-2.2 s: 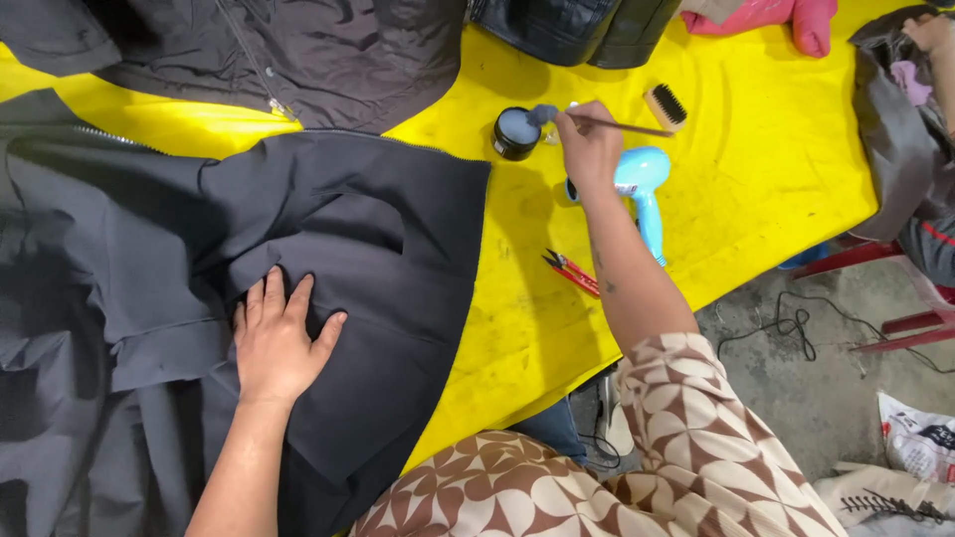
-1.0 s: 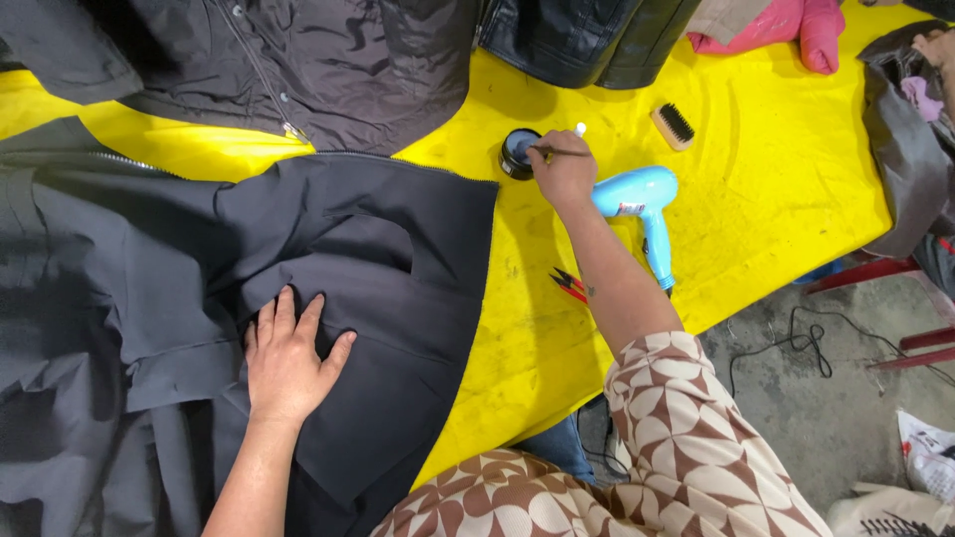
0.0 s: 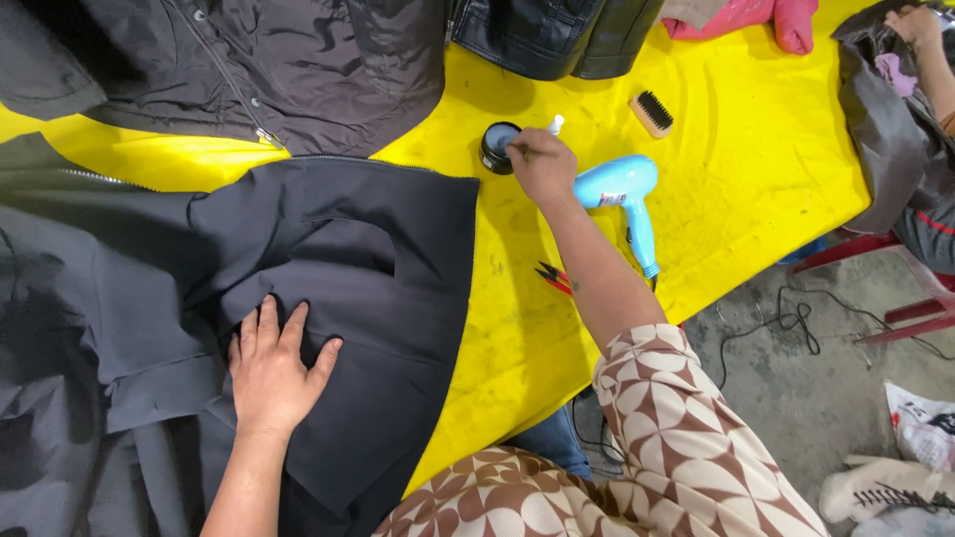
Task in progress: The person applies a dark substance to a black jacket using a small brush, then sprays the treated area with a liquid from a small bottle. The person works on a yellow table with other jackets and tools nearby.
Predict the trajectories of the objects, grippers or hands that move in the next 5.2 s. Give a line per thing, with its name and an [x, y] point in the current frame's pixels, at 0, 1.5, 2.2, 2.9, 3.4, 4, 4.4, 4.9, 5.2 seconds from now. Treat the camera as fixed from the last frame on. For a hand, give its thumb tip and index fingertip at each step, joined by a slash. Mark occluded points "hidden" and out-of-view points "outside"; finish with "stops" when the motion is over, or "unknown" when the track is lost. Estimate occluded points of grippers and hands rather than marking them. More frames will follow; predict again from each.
wooden-handled brush with blue cloth tip: [531, 149] [421, 255] [406, 258] [413, 250] [418, 246] [364, 271] [333, 261] [312, 256] [325, 238]
left hand: [339, 344]/[301, 310] [340, 349]/[302, 311] [362, 357]/[325, 307] [407, 366]/[380, 312] [412, 362]/[386, 315] [423, 406]/[405, 348] [341, 374]/[329, 366] [324, 365]/[264, 318] [324, 361]/[262, 315]
right hand: [509, 146]/[517, 147] [393, 257]/[394, 264] [378, 263]/[381, 269] [388, 253]/[383, 264] [392, 247]/[384, 261] [302, 306]/[310, 294] [298, 317]/[306, 297] [277, 316]/[286, 293] [296, 286]/[313, 274]

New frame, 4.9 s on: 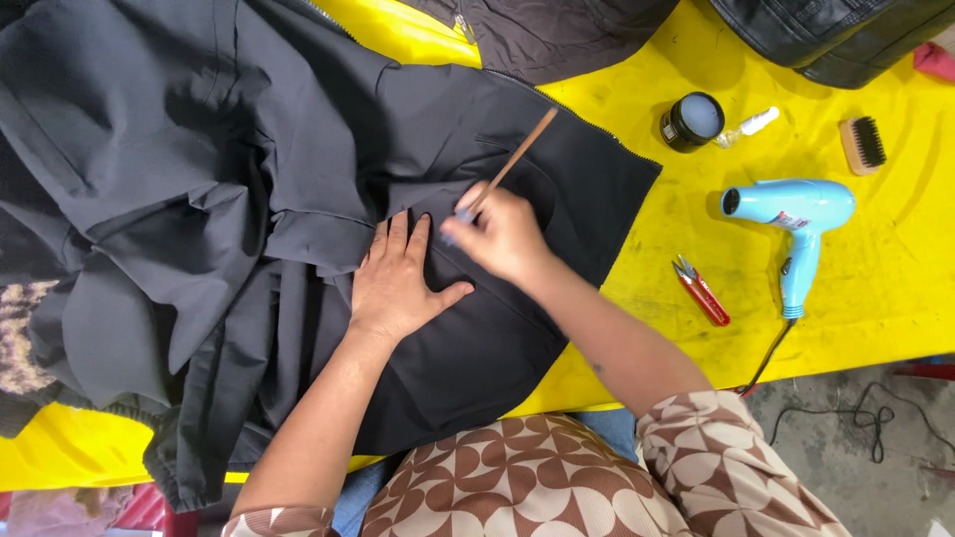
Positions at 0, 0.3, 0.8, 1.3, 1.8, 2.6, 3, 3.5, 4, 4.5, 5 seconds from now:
wooden-handled brush with blue cloth tip: [495, 180] [511, 167] [522, 190] [516, 218] [512, 225] [549, 237] [566, 238] [560, 278] [572, 278] [590, 276] [574, 290]
left hand: [467, 290]/[424, 223] [470, 286]/[424, 219] [472, 286]/[431, 221] [472, 285]/[434, 221] [468, 284]/[434, 222] [493, 309]/[481, 252] [494, 310]/[482, 253] [495, 310]/[483, 255] [519, 359]/[515, 295] [525, 358]/[529, 311] [523, 357]/[527, 312]
right hand: [441, 226]/[457, 207] [466, 204]/[485, 198] [472, 223]/[490, 209] [468, 250]/[483, 238] [473, 259]/[486, 248] [499, 267]/[507, 258] [511, 268]/[520, 259] [510, 303]/[522, 288] [523, 295]/[535, 283] [534, 293]/[543, 287] [526, 305]/[534, 295]

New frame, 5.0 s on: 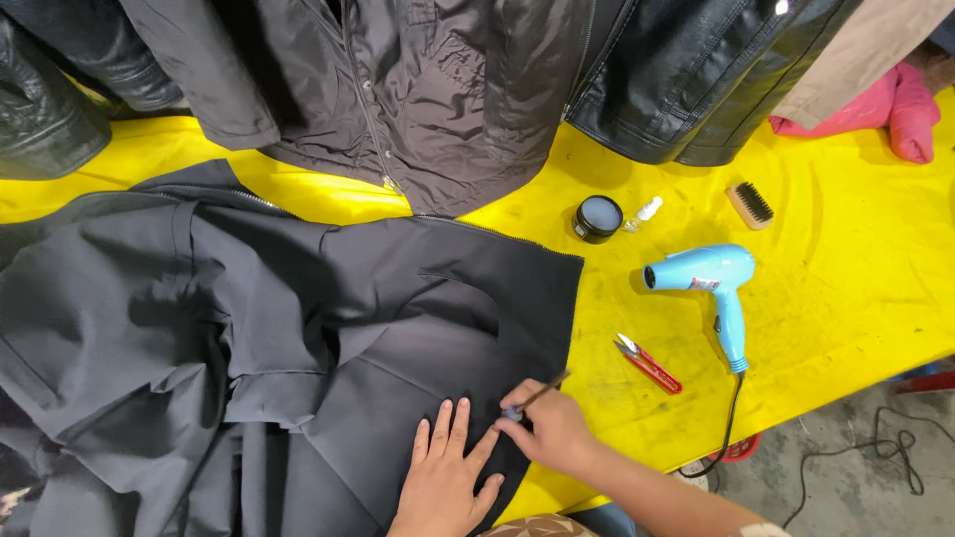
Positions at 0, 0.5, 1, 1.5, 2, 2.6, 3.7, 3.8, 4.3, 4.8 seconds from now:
wooden-handled brush with blue cloth tip: [536, 397] [547, 386] [515, 381] [506, 370] [498, 357] [511, 318] [477, 337] [483, 319] [481, 307] [490, 306]
left hand: [502, 476]/[499, 426] [503, 475]/[500, 425] [500, 474]/[499, 424] [503, 473]/[501, 421] [506, 471]/[501, 421] [493, 453]/[474, 403] [483, 438]/[470, 391] stops
right hand: [494, 421]/[501, 408] [501, 411]/[506, 400] [488, 397]/[496, 384] [475, 389]/[484, 377] [470, 378]/[478, 362] [480, 350]/[487, 330] [458, 351]/[466, 342] [462, 335]/[470, 323] [452, 329]/[461, 316] [450, 325]/[457, 315]

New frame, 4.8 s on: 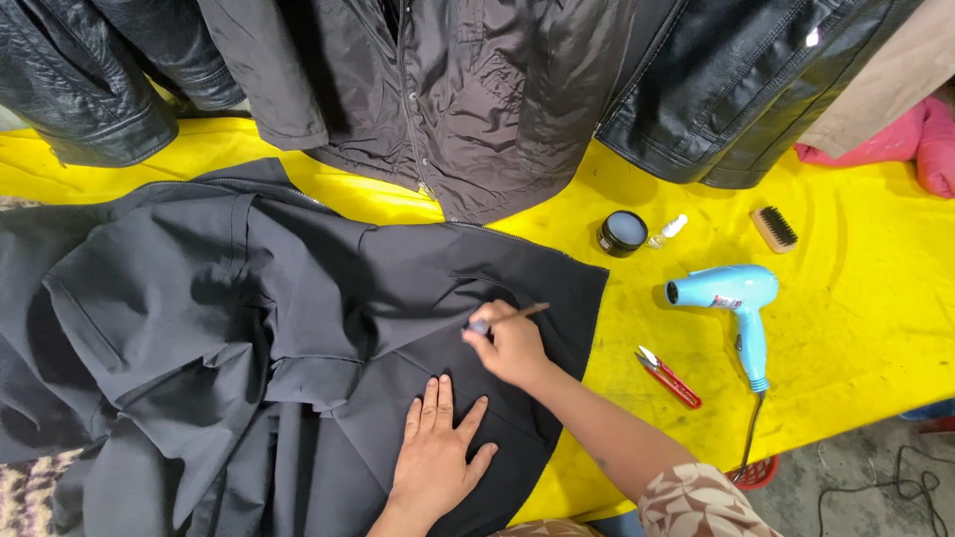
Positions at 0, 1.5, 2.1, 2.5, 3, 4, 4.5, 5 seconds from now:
wooden-handled brush with blue cloth tip: [507, 318] [533, 340] [518, 349] [507, 326] [504, 299] [529, 312] [527, 320] [523, 319]
black zippered fabric jacket: [309, 352] [309, 352] [309, 352] [309, 352] [309, 352] [311, 372] [307, 362] [308, 353]
left hand: [495, 444]/[483, 398] [492, 444]/[491, 404] [492, 446]/[491, 405] [494, 445]/[492, 404] [493, 447]/[492, 406] [361, 297]/[354, 292] [356, 281]/[316, 273] [342, 240]/[329, 243]
right hand: [467, 334]/[474, 325] [489, 352]/[495, 344] [466, 369]/[473, 362] [473, 343]/[480, 331] [474, 314]/[482, 305] [469, 326]/[478, 316] stops

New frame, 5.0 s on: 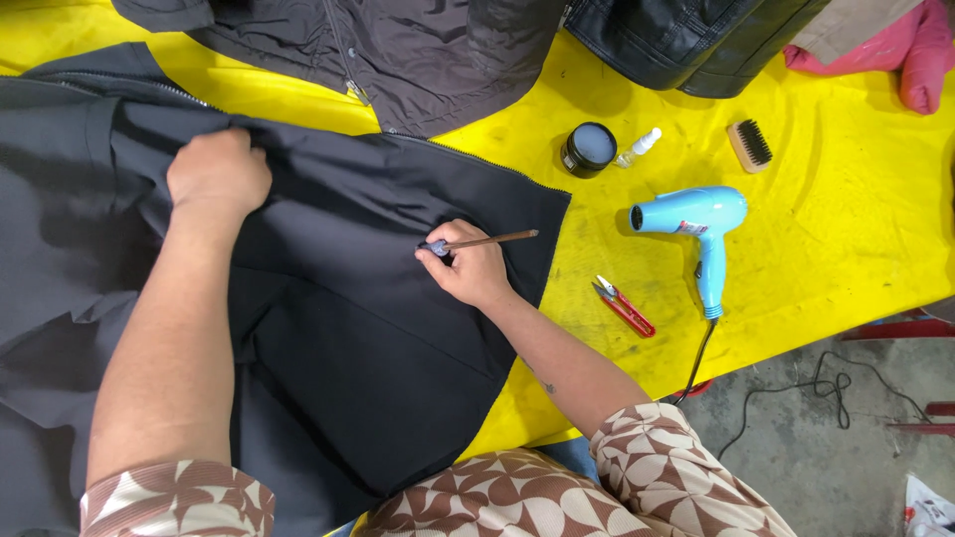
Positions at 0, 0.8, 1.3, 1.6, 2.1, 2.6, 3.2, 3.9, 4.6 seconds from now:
wooden-handled brush with blue cloth tip: [480, 242] [484, 243] [485, 229] [488, 231] [457, 235] [440, 256] [439, 238] [431, 217] [448, 247]
left hand: [261, 146]/[246, 150] [366, 220]/[358, 205] [430, 313]/[393, 252] [434, 317]/[395, 248] [437, 313]/[394, 245] [435, 312]/[394, 246] [436, 313]/[393, 246] [438, 310]/[393, 247] [430, 311]/[392, 247]
right hand: [420, 253]/[430, 241] [422, 255]/[433, 243] [429, 251]/[437, 240] [418, 256]/[428, 245] [411, 261]/[424, 247] [402, 286]/[409, 261] [404, 282]/[410, 262] [411, 262]/[418, 245] [396, 291]/[405, 268]

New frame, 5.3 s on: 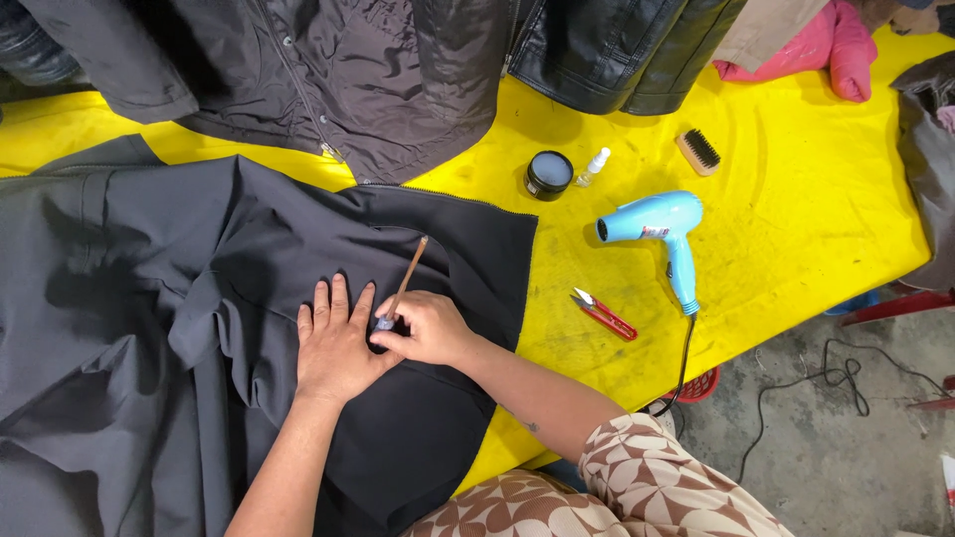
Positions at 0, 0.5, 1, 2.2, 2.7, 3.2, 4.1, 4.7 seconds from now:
wooden-handled brush with blue cloth tip: [403, 285] [621, 171] [466, 249] [395, 279] [402, 287] [408, 295] [398, 281] [394, 263]
left hand: [407, 346]/[370, 290] [415, 345]/[369, 287] [418, 346]/[373, 284] [414, 349]/[378, 288] [417, 351]/[375, 292] [418, 351]/[374, 291] [406, 352]/[370, 290] [404, 351]/[351, 299]
right hand: [374, 336]/[378, 313] [582, 197]/[569, 212] [438, 288]/[439, 280] [375, 326]/[386, 317] [374, 329]/[386, 312] [387, 332]/[397, 316] [370, 330]/[378, 315] [362, 312]/[371, 295]

